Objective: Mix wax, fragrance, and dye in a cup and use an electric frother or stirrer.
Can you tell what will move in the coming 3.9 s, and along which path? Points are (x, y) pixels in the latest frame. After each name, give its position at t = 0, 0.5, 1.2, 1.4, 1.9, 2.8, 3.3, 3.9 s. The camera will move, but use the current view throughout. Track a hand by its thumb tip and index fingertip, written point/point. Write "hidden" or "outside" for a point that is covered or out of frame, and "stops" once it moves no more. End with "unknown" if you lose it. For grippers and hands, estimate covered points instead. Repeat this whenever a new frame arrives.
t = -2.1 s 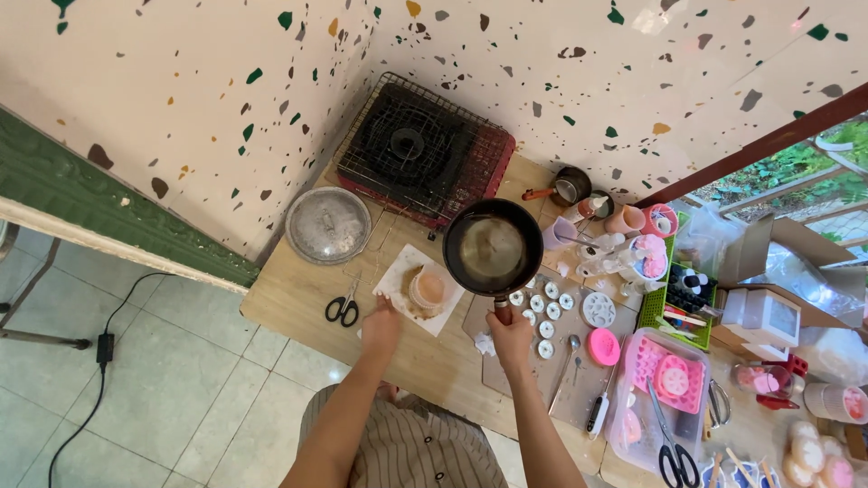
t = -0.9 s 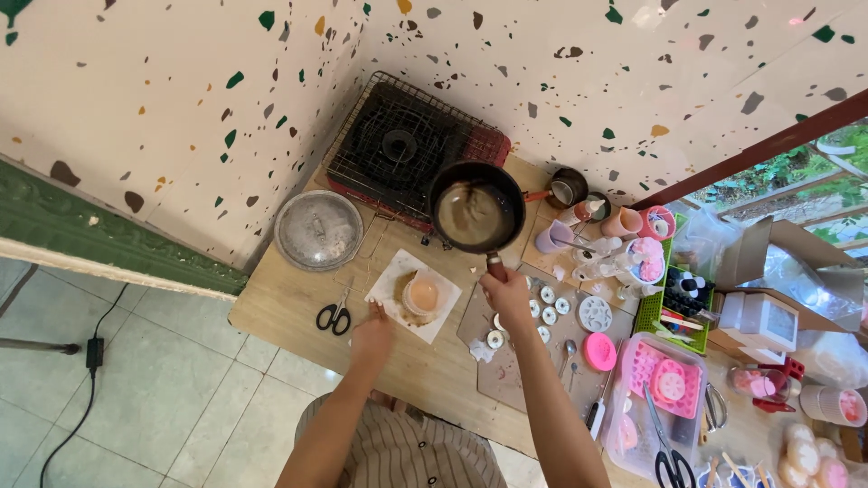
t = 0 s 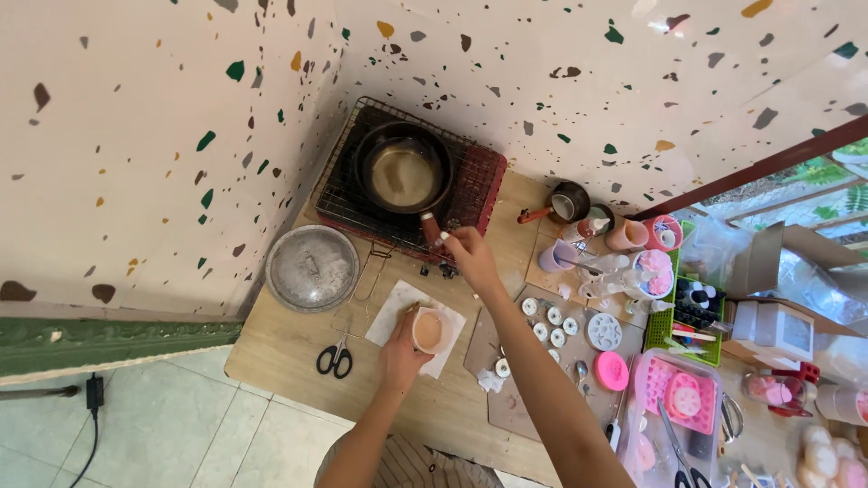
black saucepan with wooden handle: (403, 169) (415, 183) (415, 183) (415, 183) (415, 183) (395, 166) (435, 220) (475, 303)
translucent measuring cup of wax: (429, 329) (447, 332) (508, 356) (490, 334) (416, 313) (425, 332) stops
crumpled white tissue: hidden hidden hidden hidden hidden (357, 445) (339, 455) (314, 468)
left hand: (434, 357)/(414, 308) (453, 349)/(437, 304) (508, 352)/(509, 310) (490, 339)/(485, 292) (439, 343)/(412, 298) (347, 418)/(344, 405) unknown
right hand: (448, 236)/(452, 235) (537, 340)/(533, 333) (508, 375)/(509, 361) (444, 366)/(448, 341) (435, 373)/(431, 352) (406, 228)/(412, 234) (456, 287)/(462, 295) (489, 365)/(494, 369)

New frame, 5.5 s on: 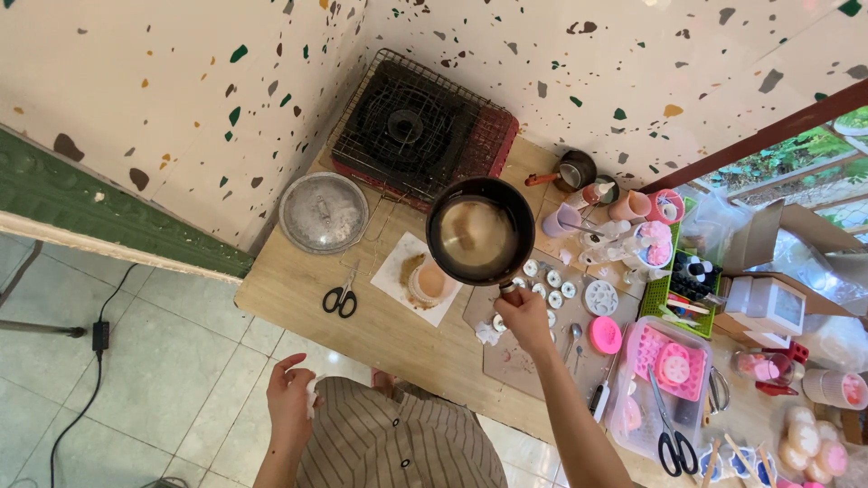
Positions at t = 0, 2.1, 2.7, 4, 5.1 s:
black saucepan with wooden handle: (480, 232) (413, 113) stops
clear fragrance bottle: (617, 249) (617, 249) (627, 249) (523, 418) (457, 427)
small clear bottle cap: hidden hidden hidden (575, 416) (514, 424)
right hand: (498, 301)/(503, 307) (664, 262)/(673, 264) (642, 255)/(652, 256) (580, 415)/(589, 420) (499, 425)/(508, 435)

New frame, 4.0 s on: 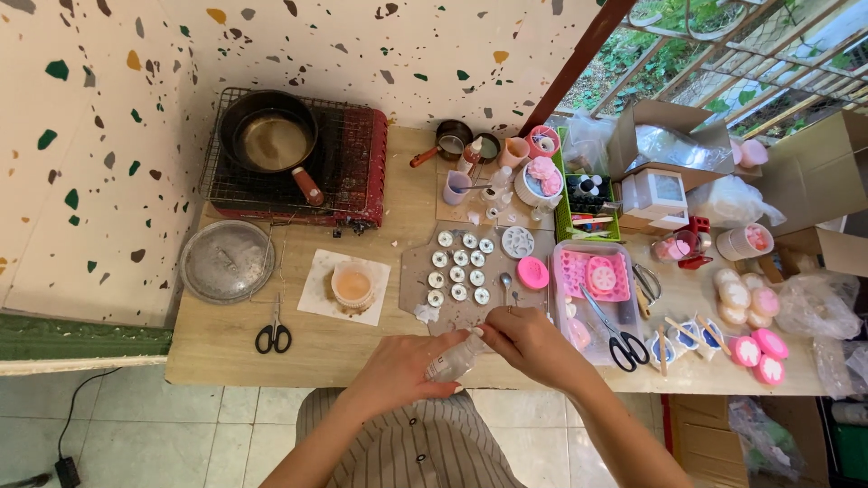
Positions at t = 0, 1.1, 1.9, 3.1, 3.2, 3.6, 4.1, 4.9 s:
clear fragrance bottle: (454, 359) (407, 393) (452, 269) (297, 298) (308, 292) (323, 286) stops
small clear bottle cap: (479, 335) (441, 367) (488, 263) hidden hidden hidden hidden hidden
long metal spoon: (506, 290) (506, 290) (506, 290) (514, 280) (494, 264) (393, 269) (382, 271) (382, 272)
left hand: (456, 389)/(464, 330) (420, 412)/(405, 376) (450, 289)/(440, 253) (313, 308)/(285, 288) (317, 308)/(293, 284) (323, 307)/(314, 277) stops
right hand: (481, 332)/(493, 334) (426, 373)/(440, 379) (493, 263)/(495, 256) (521, 305)/(524, 301) (510, 291)/(512, 287) (434, 261)/(424, 265) (426, 263)/(413, 266) (425, 263)/(412, 267)

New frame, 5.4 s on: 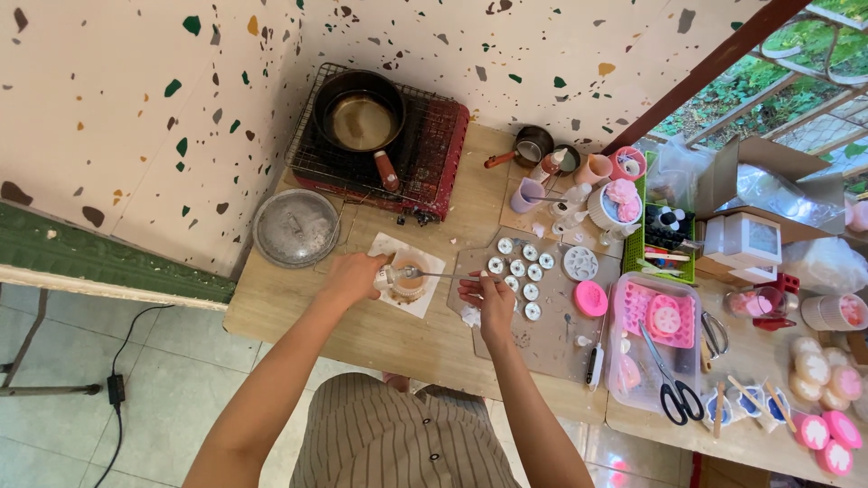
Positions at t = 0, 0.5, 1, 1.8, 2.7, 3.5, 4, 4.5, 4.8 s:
clear fragrance bottle: (382, 277) (382, 277) (381, 276) (363, 319) (514, 336) (579, 346) (595, 385) (609, 356) (609, 348)
small clear bottle cap: hidden hidden hidden hidden (573, 330) (648, 347) (697, 368) (671, 350) (664, 337)
long metal spoon: (441, 275) (441, 275) (447, 271) (404, 276) (425, 280) stops
left hand: (372, 297)/(384, 261) (374, 299)/(381, 264) (378, 296)/(382, 261) (386, 332)/(367, 308) (542, 355)/(529, 319) (597, 364)/(593, 330) (606, 384)/(620, 384) (640, 373)/(645, 340) (639, 358)/(641, 322)
right hand: (485, 274)/(472, 275) (485, 274)/(472, 275) (484, 275)/(473, 274) (410, 284)/(409, 278) (581, 344)/(584, 332) (645, 354)/(643, 323) (713, 385)/(709, 367) (685, 353)/(680, 350) (673, 339)/(666, 342)

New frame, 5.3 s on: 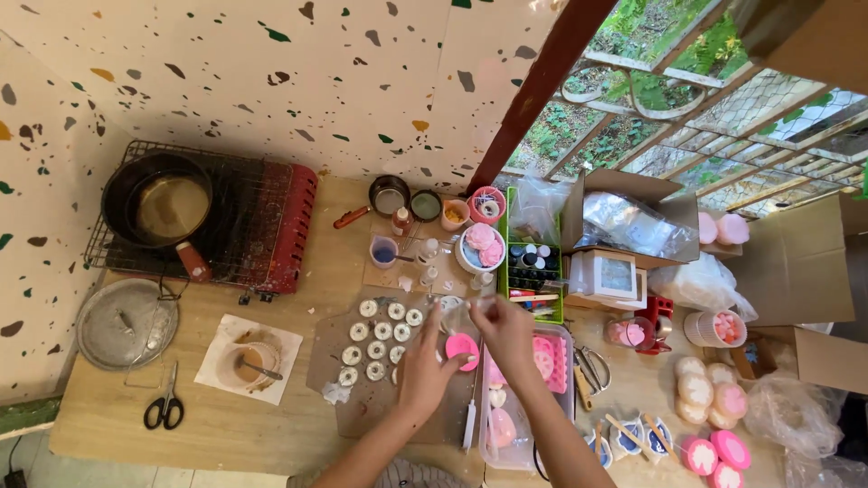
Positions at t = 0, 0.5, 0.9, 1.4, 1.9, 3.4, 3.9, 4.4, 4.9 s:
crumpled white tissue: hidden (337, 424) (314, 430) hidden hidden hidden hidden (415, 416) (288, 439)
clear fragrance bottle: (458, 320) (452, 247) stops
small blue bottle with black cap: hidden hidden hidden hidden hidden (557, 265) (554, 266) (470, 359) (301, 391)
left hand: (469, 360)/(445, 312) (361, 414)/(352, 391) (339, 418)/(335, 399) (331, 420)/(327, 402) (333, 419)/(328, 406) (330, 425)/(327, 414) (336, 424)/(335, 411) (429, 377)/(451, 365) (310, 412)/(307, 387)
right hand: (471, 307)/(482, 307) (475, 262)/(486, 239) (559, 293)/(558, 273) (535, 266)/(546, 261) (539, 266)/(542, 264) (562, 264)/(568, 266) (568, 275)/(564, 272) (499, 357)/(488, 341) (365, 378)/(371, 350)

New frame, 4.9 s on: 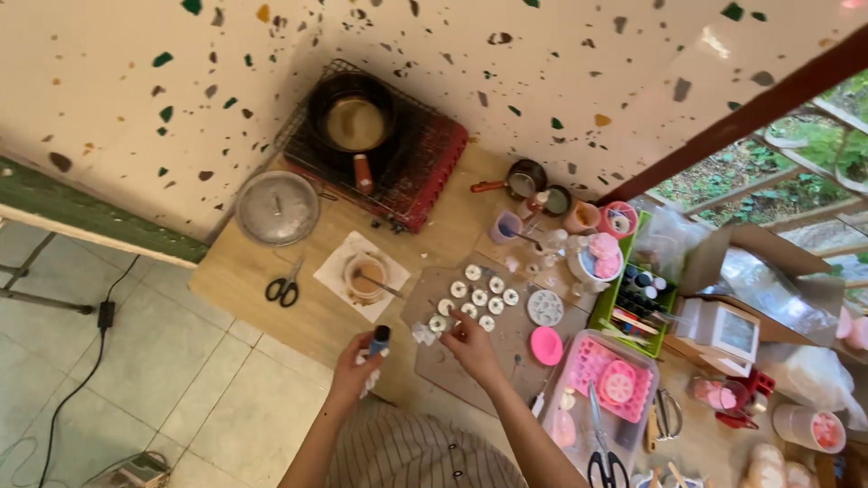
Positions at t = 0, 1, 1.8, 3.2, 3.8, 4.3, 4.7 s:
translucent measuring cup of wax: (365, 277) (365, 277) (365, 277) (348, 307) (365, 295) (379, 299) (388, 303)
crumpled white tissue: (369, 380) hidden (273, 319) (263, 319) stops
long metal spoon: (380, 285) (327, 295) (326, 312) (334, 292) (331, 288) (346, 299) (353, 311)
small blue bottle with black cap: (378, 342) (311, 332) (313, 335) (313, 335) hidden hidden hidden
left hand: (388, 360)/(385, 339) (321, 335)/(300, 303) (266, 315)/(255, 320) (335, 332)/(346, 283) (351, 322)/(352, 272) (369, 332)/(366, 279) (380, 332)/(373, 281)
right hand: (442, 338)/(447, 314) (343, 304)/(346, 298) (344, 307)/(346, 305) (349, 298)/(349, 296) (362, 309)/(363, 299) (375, 327)/(376, 314) (382, 329)/(384, 317)

